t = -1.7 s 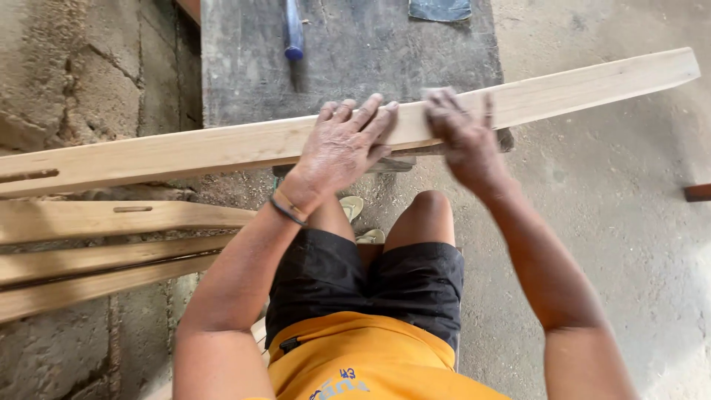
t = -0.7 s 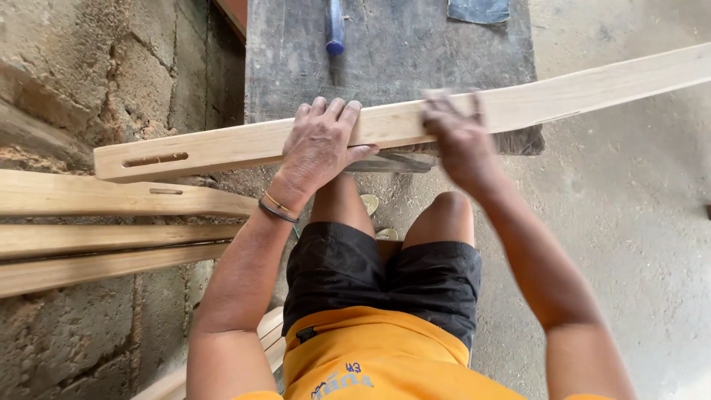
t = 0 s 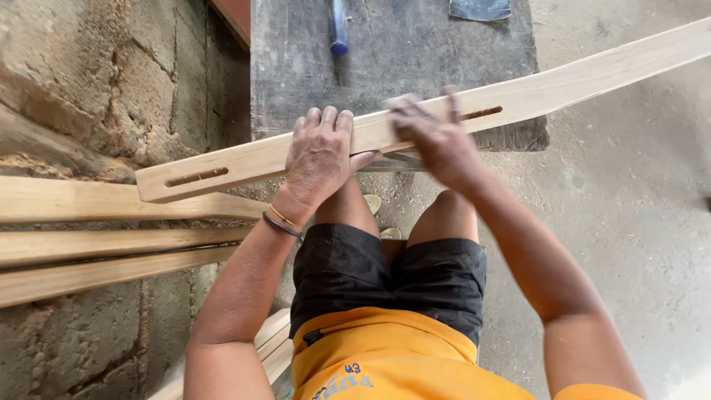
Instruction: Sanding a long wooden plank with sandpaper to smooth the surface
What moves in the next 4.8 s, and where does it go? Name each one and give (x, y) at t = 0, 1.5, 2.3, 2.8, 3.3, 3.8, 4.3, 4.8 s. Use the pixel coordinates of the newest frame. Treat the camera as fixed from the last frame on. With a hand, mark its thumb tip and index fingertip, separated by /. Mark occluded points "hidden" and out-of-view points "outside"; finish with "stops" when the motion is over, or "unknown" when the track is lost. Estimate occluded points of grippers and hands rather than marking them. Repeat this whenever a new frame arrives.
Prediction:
small dusty piece of sandpaper: (401, 107) (400, 127) (517, 99) (474, 103) (452, 102) (499, 81) (423, 104) (456, 96)
left hand: (376, 160)/(346, 122) (375, 161)/(351, 119) (381, 157)/(351, 118) (377, 158)/(350, 118) (387, 152)/(347, 119) (387, 152)/(347, 118) (381, 157)/(353, 118) (388, 151)/(348, 119)
right hand: (403, 132)/(386, 122) (403, 153)/(388, 139) (513, 120)/(499, 115) (469, 122)/(456, 116) (454, 121)/(441, 115) (499, 106)/(488, 90) (427, 116)/(415, 106) (453, 104)/(449, 99)

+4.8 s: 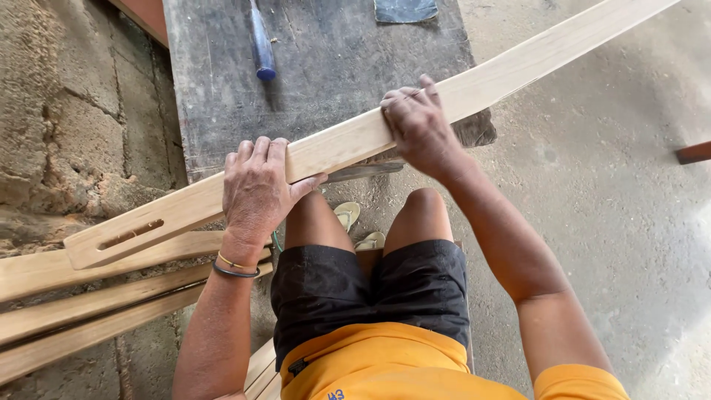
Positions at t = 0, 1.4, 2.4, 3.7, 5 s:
long slotted wooden plank: (417, 116) (409, 123) (381, 149) (375, 144) (323, 168)
small dusty piece of sandpaper: (391, 108) (469, 92) (213, 194) (311, 147) (66, 255)
left hand: (328, 177)/(281, 151) (274, 197)/(232, 170) (217, 229)/(144, 199) (67, 254)/(75, 244) (61, 258)/(96, 234)
right hand: (390, 116)/(385, 112) (458, 113)/(458, 111) (229, 217)/(210, 206) (335, 170)/(309, 169) (99, 269)/(67, 274)

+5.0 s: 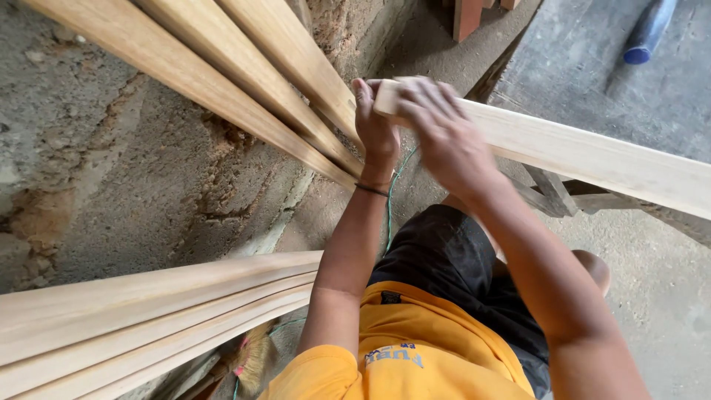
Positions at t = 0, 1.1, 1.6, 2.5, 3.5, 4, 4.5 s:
long slotted wooden plank: (655, 181) outside outside outside outside outside outside
small dusty piece of sandpaper: (409, 89) (406, 104) (656, 166) (532, 117) (623, 143) (710, 160) (422, 80)
left hand: (355, 83)/(390, 84) (362, 88)/(371, 73) (364, 95)/(351, 83) (355, 84)/(359, 78) (400, 79)/(406, 81) (381, 79)/(408, 81) (373, 81)/(399, 65)
right hand: (416, 117)/(395, 103) (407, 140)/(399, 121) (647, 190)/(629, 170) (522, 156)/(514, 128) (613, 180)/(616, 151) (673, 182)/(686, 158) (409, 128)/(422, 100)

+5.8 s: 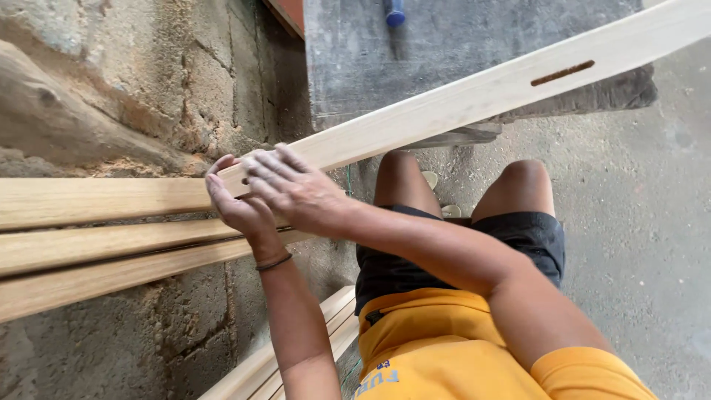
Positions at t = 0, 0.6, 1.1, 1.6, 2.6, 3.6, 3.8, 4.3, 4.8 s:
long slotted wooden plank: (559, 71) (552, 68) (502, 85) (557, 68) (577, 67) (567, 55) (561, 55) (554, 56) (540, 65)
small dusty piece of sandpaper: (254, 162) (525, 61) (207, 160) (236, 148) (621, 32) (547, 49) (623, 23) (491, 45) (334, 83)
left hand: (207, 182)/(228, 162) (189, 171)/(217, 140) (194, 175)/(220, 138) (208, 160)/(224, 137) (436, 131)/(409, 86) (445, 103)/(423, 56) (427, 107)/(409, 57) (427, 112)/(403, 62) (211, 112)/(190, 94)
right hand: (279, 200)/(253, 176) (522, 88)/(509, 83) (228, 186)/(210, 176) (250, 180)/(233, 164) (612, 65)/(598, 46) (550, 82)/(545, 51) (619, 55)/(603, 40) (494, 76)/(482, 51) unknown

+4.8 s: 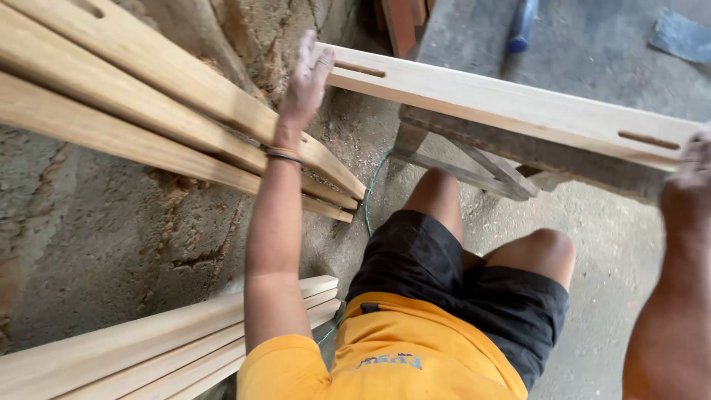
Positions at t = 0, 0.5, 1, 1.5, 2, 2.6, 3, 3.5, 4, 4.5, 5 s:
long slotted wooden plank: (644, 136) (589, 129) (596, 120) (644, 125) (676, 145) (652, 158) (642, 154) (641, 159) (655, 156) (656, 153) (649, 149)
small dusty piece of sandpaper: (447, 74) (310, 49) (336, 38) (602, 96) outside outside (587, 124) (637, 134) (647, 133) (697, 148) (659, 142)
left hand: (325, 50)/(309, 27) (284, 52)/(328, 38) (297, 47)/(332, 47) (333, 51)/(335, 44) (327, 62)/(327, 10) (444, 120)/(422, 82) (448, 120)/(428, 78) (457, 122)/(421, 85) (460, 123)/(425, 85) (465, 120)/(426, 83) (416, 92)/(379, 63)

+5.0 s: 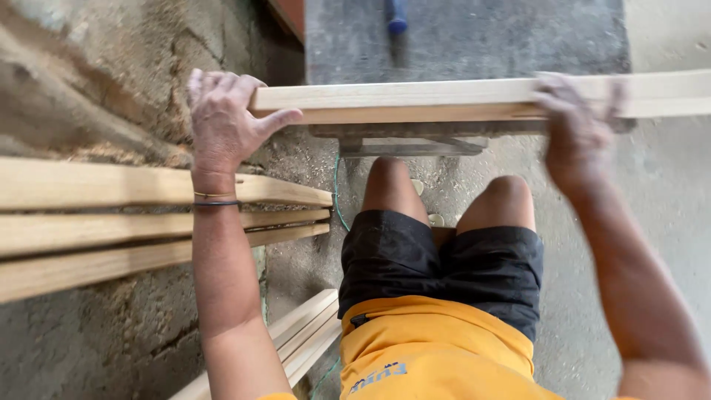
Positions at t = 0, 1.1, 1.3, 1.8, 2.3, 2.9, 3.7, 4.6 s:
long slotted wooden plank: (539, 98) (489, 106) (506, 107) (499, 101) (519, 98) (530, 95) (538, 99) (536, 100)
small dusty piece of sandpaper: (549, 84) (253, 99) (179, 100) (174, 106) (178, 100) (472, 93) (554, 90) (320, 87)
left hand: (305, 117)/(260, 98) (174, 101)/(193, 78) (184, 97)/(194, 75) (189, 97)/(194, 76) (205, 91)/(207, 86) (179, 91)/(189, 72) (180, 89)/(194, 73) (183, 104)/(187, 82)
right hand: (551, 114)/(527, 101) (267, 124)/(241, 116) (204, 125)/(178, 118) (206, 138)/(177, 122) (204, 139)/(186, 123) (463, 122)/(457, 124) (537, 127)/(534, 99) (328, 122)/(307, 104)

